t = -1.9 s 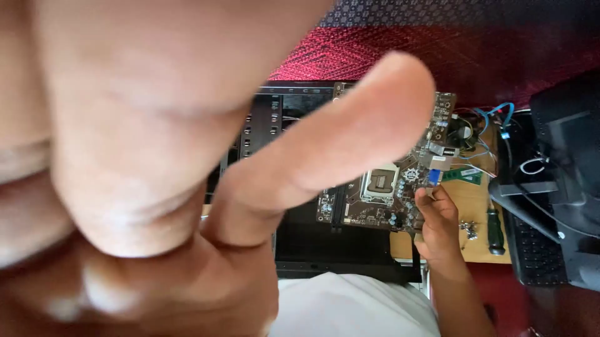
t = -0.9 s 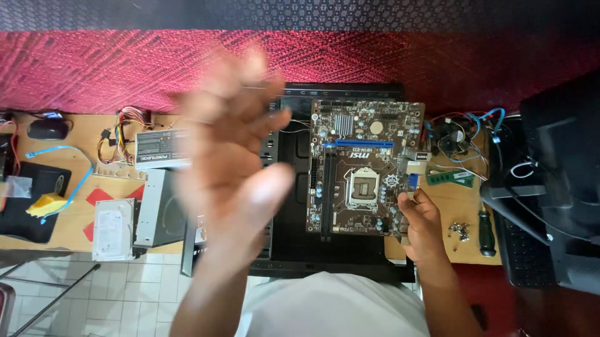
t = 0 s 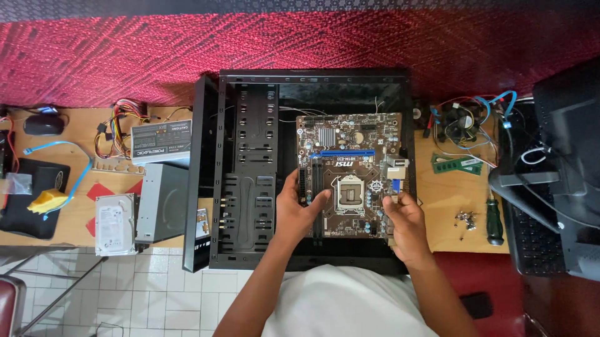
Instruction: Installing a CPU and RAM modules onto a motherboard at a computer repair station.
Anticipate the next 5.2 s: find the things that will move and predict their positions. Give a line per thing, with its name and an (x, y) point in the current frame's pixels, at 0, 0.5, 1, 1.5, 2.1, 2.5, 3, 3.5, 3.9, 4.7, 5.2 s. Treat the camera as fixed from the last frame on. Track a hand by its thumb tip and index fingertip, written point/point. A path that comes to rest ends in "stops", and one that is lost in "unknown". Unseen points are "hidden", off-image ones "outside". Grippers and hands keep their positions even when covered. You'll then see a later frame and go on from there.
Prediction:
left hand: (326, 196)/(303, 170) (330, 190)/(295, 169) (331, 193)/(296, 168) (332, 199)/(292, 162) (341, 209)/(335, 203) (345, 236)/(335, 232) (340, 247)/(335, 242) (340, 247)/(335, 242) (339, 245)/(337, 242) (338, 241)/(328, 237) (309, 207)/(278, 174)

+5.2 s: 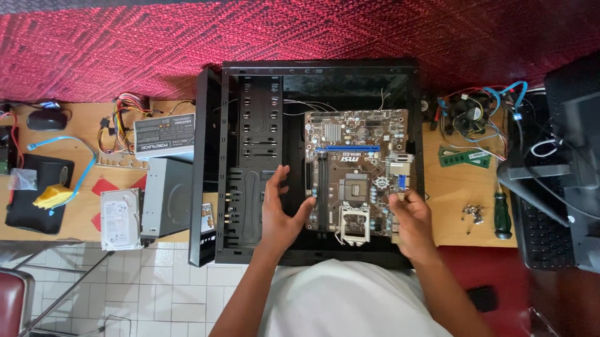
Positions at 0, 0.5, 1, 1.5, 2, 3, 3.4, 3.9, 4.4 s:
brown MSI motherboard: (356, 172) (353, 183) (332, 196) (346, 188) (330, 170) (345, 174) (335, 170) (329, 168) (330, 168)
square CPU chip: hidden hidden hidden hidden (429, 196) (427, 168) (426, 156) (415, 158) (418, 157)
left hand: (314, 201)/(283, 168) (324, 236)/(315, 192) (307, 221)/(286, 187) (326, 212)/(307, 177) (296, 209)/(285, 184) (322, 208)/(303, 177) (308, 209)/(292, 182) (303, 211)/(287, 185) (302, 211)/(290, 186)
right hand: (393, 193)/(397, 198) (393, 205)/(393, 208) (375, 219)/(376, 205) (392, 210)/(389, 200) (470, 171)/(473, 160) (428, 177)/(426, 176) (424, 174)/(433, 141) (413, 171)/(424, 142) (415, 169)/(432, 138)

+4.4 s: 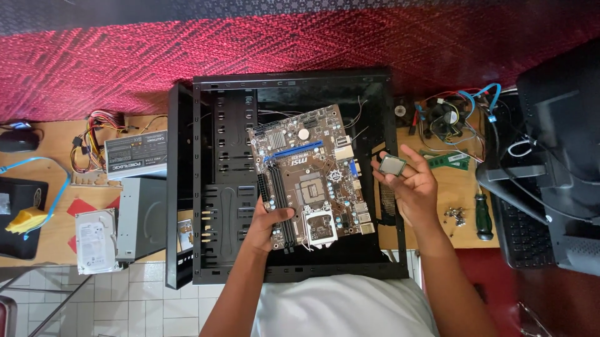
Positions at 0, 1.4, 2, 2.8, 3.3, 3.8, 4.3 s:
square CPU chip: (392, 166) (400, 164) (410, 174) (391, 191) (381, 201) (388, 190) (408, 190)
left hand: (283, 223)/(271, 197) (298, 220)/(290, 188) (292, 212)/(274, 189) (296, 218)/(292, 191) (293, 210)/(281, 186) (289, 218)/(280, 195) (294, 209)/(281, 186)
right hand: (388, 179)/(404, 147) (397, 172)/(407, 154) (413, 173)/(422, 162) (379, 208)/(391, 175) (370, 212)/(378, 190) (403, 185)/(376, 178) (420, 196)/(397, 177)

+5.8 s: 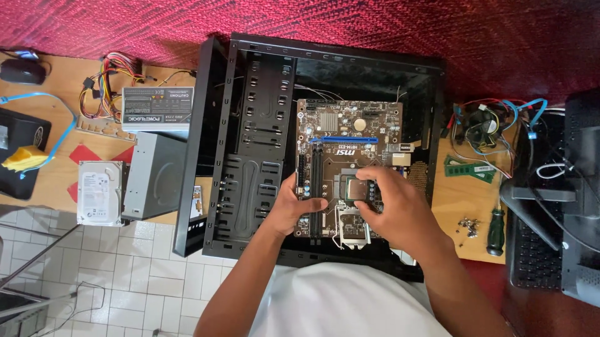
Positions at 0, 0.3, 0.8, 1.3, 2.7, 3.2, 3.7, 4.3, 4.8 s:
brown MSI motherboard: (350, 169) (350, 170) (350, 170) (350, 171) (359, 173) (367, 172) (363, 169) stops
left hand: (326, 203)/(321, 171) (330, 206)/(325, 175) (329, 204)/(324, 173) (328, 204)/(324, 175) (335, 207)/(308, 168) (359, 197)/(316, 159) (356, 190)/(307, 157) (350, 188)/(306, 157) (347, 188)/(314, 160)
right hand: (363, 204)/(360, 174) (360, 203)/(356, 175) (359, 203)/(354, 175) (359, 203)/(354, 174) (362, 198)/(403, 172) (373, 199)/(410, 180) (366, 193)/(402, 173) (365, 193)/(397, 169) (369, 198)/(404, 161)

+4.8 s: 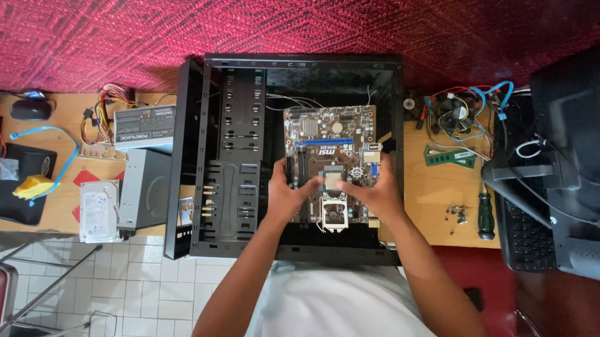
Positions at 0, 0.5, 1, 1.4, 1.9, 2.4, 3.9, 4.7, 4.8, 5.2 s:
left hand: (318, 181)/(290, 159) (328, 244)/(310, 211) (326, 228)/(331, 223) (321, 182)/(323, 178) (325, 176)/(321, 187) (332, 217)/(339, 221) (307, 180)/(288, 175) (314, 183)/(284, 169) (312, 183)/(285, 171) (312, 184)/(290, 170)
right hand: (343, 189)/(375, 152) (348, 188)/(379, 156) (360, 171)/(366, 153) (369, 162)/(364, 161) (372, 160)/(367, 163) (378, 161)/(370, 153) (366, 161)/(358, 161) stops

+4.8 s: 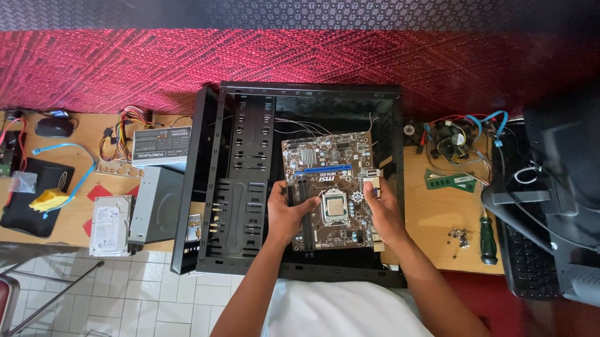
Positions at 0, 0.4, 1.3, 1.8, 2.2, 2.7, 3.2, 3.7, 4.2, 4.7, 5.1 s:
left hand: (316, 200)/(290, 188) (315, 201)/(295, 187) (328, 207)/(284, 177) (325, 207)/(287, 179) (316, 197)/(294, 185) (316, 196)/(294, 190) (326, 204)/(287, 179) (324, 207)/(282, 181) (328, 202)/(281, 176) (330, 199)/(288, 174) (319, 199)/(297, 169)
right hand: (368, 182)/(362, 182) (368, 181)/(362, 181) (347, 210)/(366, 183) (344, 212)/(370, 184) (341, 210)/(369, 182) (346, 211)/(368, 186) (337, 211)/(366, 183) (344, 227)/(368, 187) (341, 223)/(370, 181) (342, 204)/(378, 178) (349, 208)/(374, 181)

